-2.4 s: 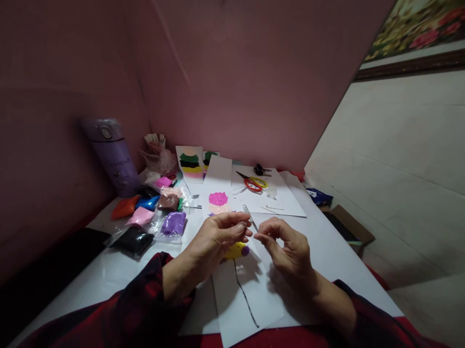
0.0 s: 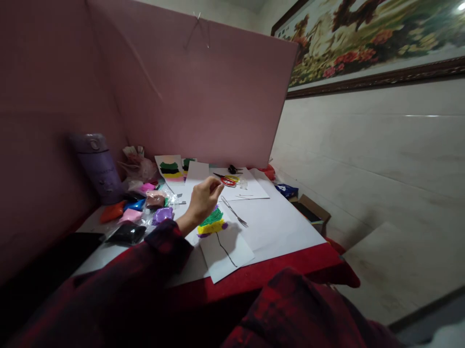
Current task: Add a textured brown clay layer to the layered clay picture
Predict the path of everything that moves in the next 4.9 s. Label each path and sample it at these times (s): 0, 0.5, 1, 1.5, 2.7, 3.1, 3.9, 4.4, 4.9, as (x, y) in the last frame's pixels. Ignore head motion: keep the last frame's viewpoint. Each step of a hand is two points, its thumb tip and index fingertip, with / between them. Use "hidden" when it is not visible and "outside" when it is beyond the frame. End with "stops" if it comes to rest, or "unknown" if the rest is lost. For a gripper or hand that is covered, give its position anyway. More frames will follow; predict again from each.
small piece of brown clay: hidden hidden hidden (215, 194) hidden hidden (216, 207) (216, 206) (214, 214)
left hand: (223, 185)/(221, 189) (229, 176)/(230, 181) (220, 193)/(222, 191) (220, 193)/(214, 195) (198, 234)/(191, 230) (195, 244)/(186, 238) (193, 240)/(192, 241) (191, 231)/(192, 231) (217, 215)/(212, 210)

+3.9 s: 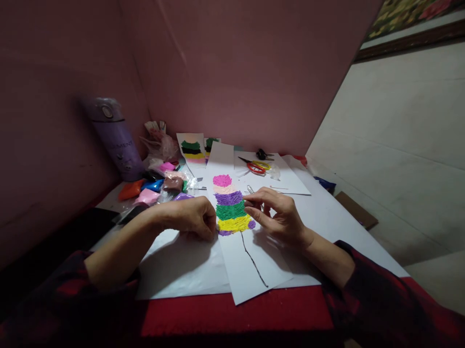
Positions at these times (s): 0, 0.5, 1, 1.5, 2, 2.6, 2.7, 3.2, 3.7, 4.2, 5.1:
small piece of brown clay: (245, 201) (245, 200) (243, 210) (245, 210) (245, 207) (243, 199) (245, 203) stops
left hand: (212, 239)/(210, 239) (210, 227)/(211, 227) (249, 216)/(240, 205) (256, 213)/(238, 212) (255, 210)/(241, 217) (244, 199)/(241, 194) (248, 204)/(244, 201) (246, 199)/(238, 205) (249, 204)/(243, 204) stops
right hand: (247, 207)/(242, 202) (247, 208)/(242, 201) (243, 216)/(246, 212) (247, 215)/(245, 213) (246, 214)/(245, 213) (246, 203)/(246, 200) (245, 207)/(245, 202) (248, 202)/(249, 204) (244, 211)/(239, 198) (246, 210)/(248, 210) (243, 210)/(244, 204)

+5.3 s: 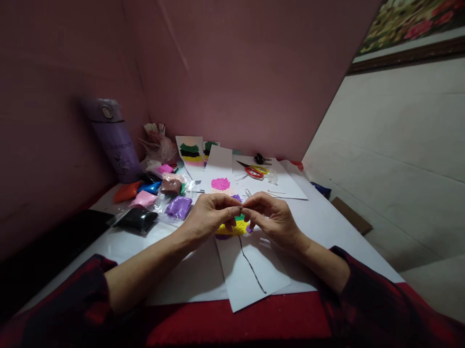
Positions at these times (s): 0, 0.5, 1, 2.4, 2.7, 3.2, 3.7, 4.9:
left hand: (246, 209)/(243, 209) (243, 200)/(236, 194) (243, 204)/(236, 205) (247, 209)/(240, 208) (246, 210)/(239, 209) (247, 208)/(241, 205) (242, 202)/(236, 205) (244, 208)/(239, 199)

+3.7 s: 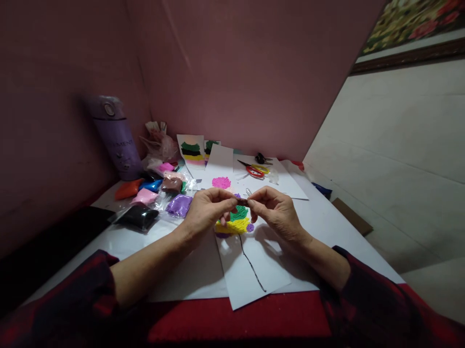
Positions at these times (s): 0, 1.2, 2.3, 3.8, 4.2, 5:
left hand: (243, 200)/(237, 203) (246, 206)/(241, 198) (242, 202)/(238, 197) (241, 205)/(235, 206) (249, 209)/(242, 205) (236, 196)/(235, 198)

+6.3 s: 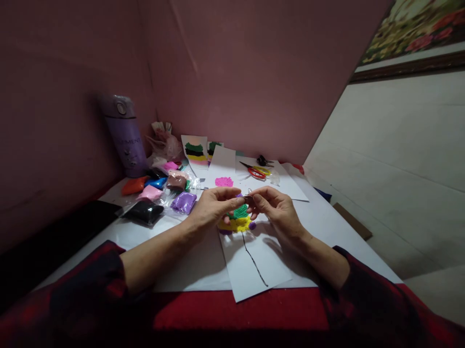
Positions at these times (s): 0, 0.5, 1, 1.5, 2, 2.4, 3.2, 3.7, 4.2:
left hand: (248, 199)/(243, 195) (248, 205)/(248, 205) (246, 198)/(243, 193) (250, 204)/(245, 205) (242, 193)/(238, 194) (247, 204)/(244, 204) (244, 196)/(241, 191) (248, 205)/(243, 206) (243, 197)/(241, 194)
right hand: (251, 196)/(251, 198) (244, 205)/(248, 206) (251, 195)/(251, 198) (245, 205)/(247, 200) (251, 196)/(254, 197) (245, 204)/(247, 199) (253, 193)/(253, 196) (244, 207)/(247, 204) (249, 198)/(250, 197)

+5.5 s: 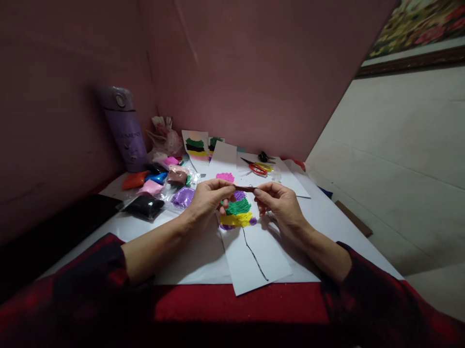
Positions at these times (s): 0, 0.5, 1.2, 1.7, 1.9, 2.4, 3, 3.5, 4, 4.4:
small piece of brown clay: (245, 189) (248, 197) (245, 199) (246, 194) (246, 198) (246, 195) (246, 198) (245, 199) (243, 191) (245, 197)
left hand: (239, 188)/(237, 191) (249, 199)/(249, 198) (243, 200)/(240, 200) (247, 196)/(243, 191) (252, 200)/(246, 198) (241, 196)/(238, 196) (251, 199)/(246, 200) (249, 202)/(245, 199) (239, 189)/(236, 189) (248, 199)/(244, 197)
right hand: (253, 190)/(257, 193) (247, 195)/(249, 199) (246, 199)/(252, 202) (251, 192)/(250, 192) (245, 199)/(246, 195) (250, 194)/(256, 196) (248, 194)/(247, 197) (245, 200)/(248, 201) (253, 189)/(253, 192) (245, 199)/(247, 192)

